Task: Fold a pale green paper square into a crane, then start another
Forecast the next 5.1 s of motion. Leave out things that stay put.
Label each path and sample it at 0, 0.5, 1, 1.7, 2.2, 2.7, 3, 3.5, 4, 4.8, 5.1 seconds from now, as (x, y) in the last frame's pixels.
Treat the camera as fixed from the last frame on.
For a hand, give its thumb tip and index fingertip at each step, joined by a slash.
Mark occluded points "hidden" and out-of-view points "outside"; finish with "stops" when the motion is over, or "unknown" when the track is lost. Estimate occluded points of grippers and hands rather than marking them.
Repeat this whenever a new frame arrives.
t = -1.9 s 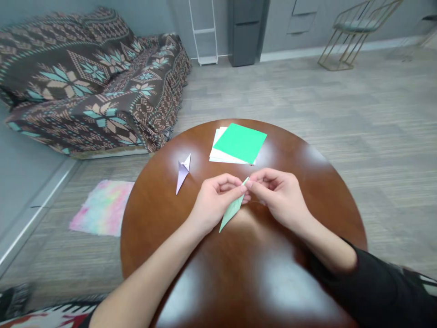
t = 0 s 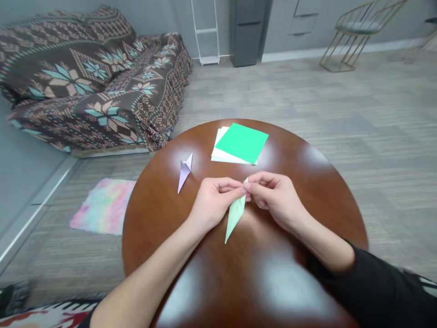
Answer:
pale green folded origami paper: (237, 210) (236, 214) (234, 212) (235, 204) (236, 202) (235, 201) (234, 201) (235, 215) (234, 210) (243, 196) (245, 205)
left hand: (253, 190)/(251, 191) (256, 194)/(252, 195) (251, 191)/(248, 194) (240, 187)/(237, 186) (239, 184)/(234, 185) (238, 184)/(234, 187) (237, 182)/(232, 183) (252, 203)/(243, 201) (246, 196)/(242, 197) (239, 188)/(247, 198) (249, 201)/(255, 198)
right hand: (243, 186)/(245, 187) (246, 183)/(251, 189) (259, 169)/(264, 173) (239, 192)/(241, 196) (239, 188)/(239, 191) (239, 195)/(243, 199) (243, 193)/(244, 197) (242, 192)/(246, 194) (247, 190)/(253, 191) (264, 178)/(268, 180) (261, 182)/(262, 180)

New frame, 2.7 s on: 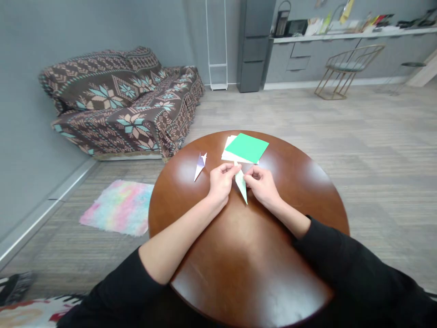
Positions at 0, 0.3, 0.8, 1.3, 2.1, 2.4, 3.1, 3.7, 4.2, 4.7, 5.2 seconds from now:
pale green folded origami paper: (240, 181) (240, 181) (240, 191) (240, 186) (247, 176) (248, 181) (248, 172) (248, 167) (247, 167) stops
left hand: (243, 167)/(240, 171) (243, 166)/(239, 169) (253, 180)/(247, 181) (249, 174)/(246, 177) (244, 170)/(250, 178) (252, 178)/(256, 177) (248, 169)/(246, 174) (249, 167)/(247, 168) (248, 169)/(243, 171) (248, 170)/(242, 170) (249, 169)/(248, 171)
right hand: (244, 177)/(247, 181) (247, 176)/(247, 179) (246, 172)/(249, 176) (250, 169)/(254, 173) (262, 161)/(265, 164) (260, 162)/(261, 164) (251, 167)/(254, 174) (251, 166)/(254, 170) (250, 169)/(252, 172) stops

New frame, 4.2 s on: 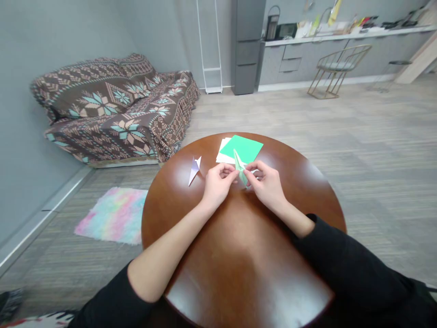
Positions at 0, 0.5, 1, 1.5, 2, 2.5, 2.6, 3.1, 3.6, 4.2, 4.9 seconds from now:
pale green folded origami paper: (240, 169) (241, 169) (239, 167) (239, 172) (237, 169) (239, 170) (239, 171) (237, 171) (239, 171) (239, 172) (247, 182)
left hand: (242, 172)/(236, 173) (242, 172)/(236, 173) (242, 172)/(242, 174) (241, 170)/(239, 179) (238, 164)/(237, 171) (237, 167)/(239, 171) (240, 170)/(241, 172) (237, 171)/(239, 173) (235, 167)/(240, 172) (241, 169)/(239, 172) (247, 180)/(248, 184)
right hand: (244, 172)/(246, 174) (243, 171)/(246, 175) (244, 174)/(243, 175) (244, 174)/(243, 179) (243, 174)/(237, 171) (246, 174)/(247, 173) (245, 175)/(243, 175) (243, 177)/(239, 179) (245, 174)/(240, 174) (242, 180)/(237, 179) (244, 174)/(249, 181)

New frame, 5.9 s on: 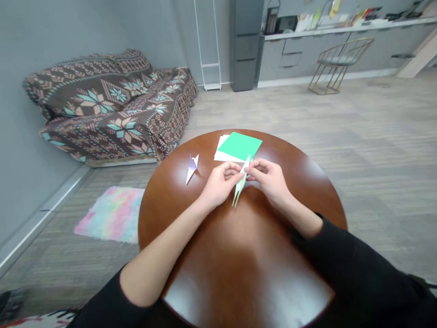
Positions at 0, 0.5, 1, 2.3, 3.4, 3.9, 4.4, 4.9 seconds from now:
pale green folded origami paper: (242, 180) (242, 181) (239, 178) (239, 171) (241, 173) (242, 171) (243, 177) (242, 179)
right hand: (243, 169)/(249, 172) (243, 171)/(248, 170) (236, 173)/(242, 180) (241, 171)/(246, 168) (239, 173)/(246, 173) (242, 170)/(248, 171) (242, 168)/(251, 170) (239, 172)/(248, 165)

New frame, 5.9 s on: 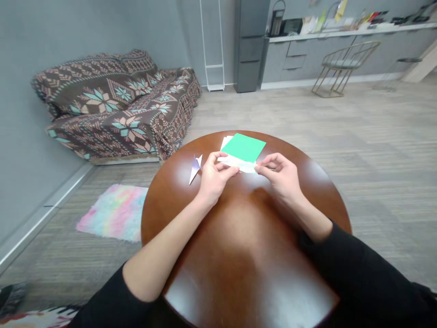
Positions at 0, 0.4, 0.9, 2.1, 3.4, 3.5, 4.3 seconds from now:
pale green folded origami paper: (242, 166) (249, 175) (248, 174) (249, 177) (246, 187) stops
left hand: (241, 168)/(227, 158) (247, 179)/(248, 178) (247, 178)/(249, 180) (246, 180)/(247, 183) (254, 178)/(253, 183) (254, 178)/(253, 183) (256, 176)/(251, 177)
right hand: (254, 167)/(264, 165) (249, 176)/(256, 170) (246, 176)/(256, 168) (251, 178)/(253, 182) (255, 172)/(258, 174) (253, 174)/(257, 175) (247, 174)/(253, 177)

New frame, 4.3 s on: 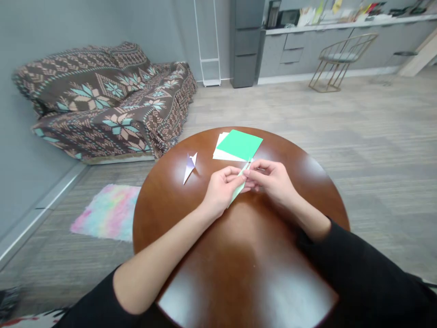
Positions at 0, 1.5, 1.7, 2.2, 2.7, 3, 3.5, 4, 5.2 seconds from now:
right hand: (243, 173)/(248, 176) (249, 164)/(251, 166) (247, 172)/(247, 171) (249, 169)/(253, 169) (247, 170)/(252, 172) stops

